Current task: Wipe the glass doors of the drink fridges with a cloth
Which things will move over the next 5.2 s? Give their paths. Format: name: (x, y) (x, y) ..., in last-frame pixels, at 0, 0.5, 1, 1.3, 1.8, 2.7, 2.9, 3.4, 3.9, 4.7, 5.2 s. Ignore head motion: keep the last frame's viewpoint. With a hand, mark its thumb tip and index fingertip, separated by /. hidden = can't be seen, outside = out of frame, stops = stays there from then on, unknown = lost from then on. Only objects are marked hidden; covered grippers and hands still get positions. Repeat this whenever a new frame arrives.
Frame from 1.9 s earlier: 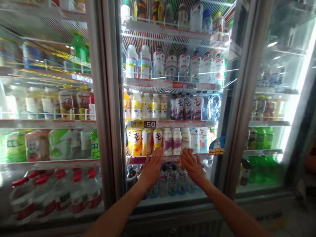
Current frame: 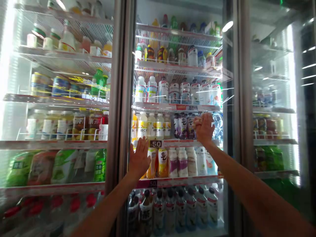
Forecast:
beige cleaning cloth: (202, 122) (186, 115) (145, 115) (148, 117) (151, 122) (143, 118) (162, 143) (147, 130) (146, 124) (155, 123) (163, 145)
left hand: (148, 154)/(148, 141) (144, 150)/(143, 136) (137, 161)/(139, 149) (136, 151)/(138, 137) (150, 129)/(148, 118) (150, 132)/(153, 121) (153, 144)/(162, 137) (145, 142)/(152, 133) (147, 139)/(153, 129) (152, 136)/(159, 128) (153, 145)/(163, 140)
right hand: (193, 125)/(195, 115) (179, 119)/(180, 110) (142, 124)/(139, 118) (145, 130)/(140, 117) (177, 136)/(180, 124) (183, 140)/(188, 129) stops

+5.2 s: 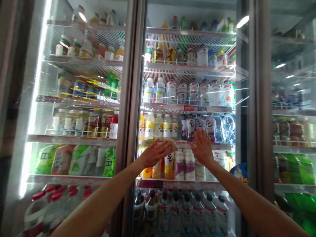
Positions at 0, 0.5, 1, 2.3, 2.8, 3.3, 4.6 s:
beige cleaning cloth: (170, 145) (160, 139) (167, 129) (200, 133) (192, 122) (206, 141) (183, 150)
left hand: (159, 145)/(170, 140) (154, 148)/(161, 141) (161, 140)/(164, 129) (155, 147)/(151, 130) (155, 147)/(151, 130) (155, 146)/(152, 130) (148, 167)/(151, 151)
right hand: (191, 143)/(195, 131) (191, 143)/(194, 131) (176, 147)/(175, 134) (202, 140)/(202, 130) (198, 127)/(195, 118) (207, 146)/(206, 136) (182, 161)/(179, 151)

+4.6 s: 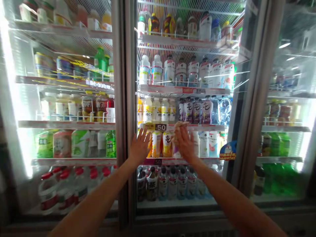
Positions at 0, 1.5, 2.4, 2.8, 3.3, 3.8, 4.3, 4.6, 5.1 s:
beige cleaning cloth: (180, 132) (228, 146) (191, 134) (167, 143) (165, 140) (201, 150) (198, 155) (224, 144) (213, 130)
left hand: (148, 147)/(150, 134) (154, 161)/(156, 148) (147, 164)/(148, 150) (147, 169)/(148, 155) (145, 167)/(147, 152) (159, 166)/(161, 152) (163, 166)/(165, 153) (157, 158)/(159, 145) (154, 152)/(156, 139)
right hand: (179, 141)/(177, 132) (218, 148)/(221, 139) (182, 145)/(182, 136) (165, 154)/(161, 146) (161, 155)/(158, 147) (192, 157)/(193, 147) (200, 161)/(198, 153) (212, 147)/(215, 138) (203, 137)/(206, 128)

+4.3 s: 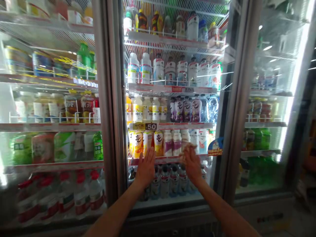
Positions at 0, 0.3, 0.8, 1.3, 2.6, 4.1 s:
beige cleaning cloth: (188, 152) (211, 141) (200, 128) (180, 122) (165, 115) (168, 133)
left hand: (153, 165)/(155, 152) (147, 157)/(149, 144) (143, 152)/(145, 138) (141, 145)/(140, 133) (132, 143)/(134, 130) (144, 144)/(146, 132)
right hand: (190, 158)/(188, 150) (200, 143)/(204, 135) (191, 135)/(194, 126) (178, 129)/(178, 121) (162, 125)/(160, 116) (172, 137)/(165, 132)

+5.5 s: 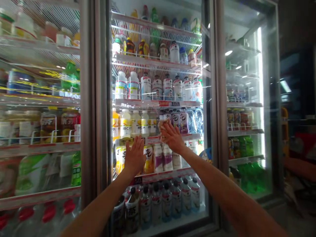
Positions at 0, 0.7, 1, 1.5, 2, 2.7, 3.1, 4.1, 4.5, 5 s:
beige cleaning cloth: (165, 128) (187, 120) (164, 130) (180, 133) (174, 147) (166, 165) (176, 177) (155, 191) (149, 182) (141, 166)
left hand: (143, 152)/(144, 140) (140, 149)/(141, 135) (139, 148)/(138, 135) (141, 156)/(144, 143) (141, 164)/(144, 151) (140, 179)/(144, 164) (140, 190)/(142, 173) (131, 208)/(135, 189) (125, 208)/(129, 188) (143, 181)/(143, 166)
right hand: (169, 136)/(165, 127) (176, 127)/(178, 117) (165, 137)/(161, 130) (174, 139)/(174, 131) unknown

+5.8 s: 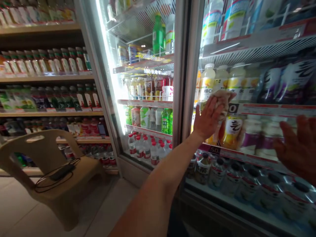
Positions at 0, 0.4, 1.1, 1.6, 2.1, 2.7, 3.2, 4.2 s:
beige cleaning cloth: (221, 103) (218, 94) (236, 133) (245, 105) (237, 74) (220, 108) (240, 137) (262, 120)
left hand: (216, 124)/(221, 114) (215, 117)/(222, 106) (223, 134)/(238, 132) (231, 120)/(248, 113) (228, 101)/(246, 88) (210, 118)/(223, 107) (224, 136)/(240, 133) (217, 128)/(220, 112)
right hand: (272, 141)/(283, 122) (270, 138)/(274, 121) (286, 140)/(277, 123) outside outside (286, 147)/(275, 129) (260, 143)/(246, 127) (266, 133)/(262, 123)

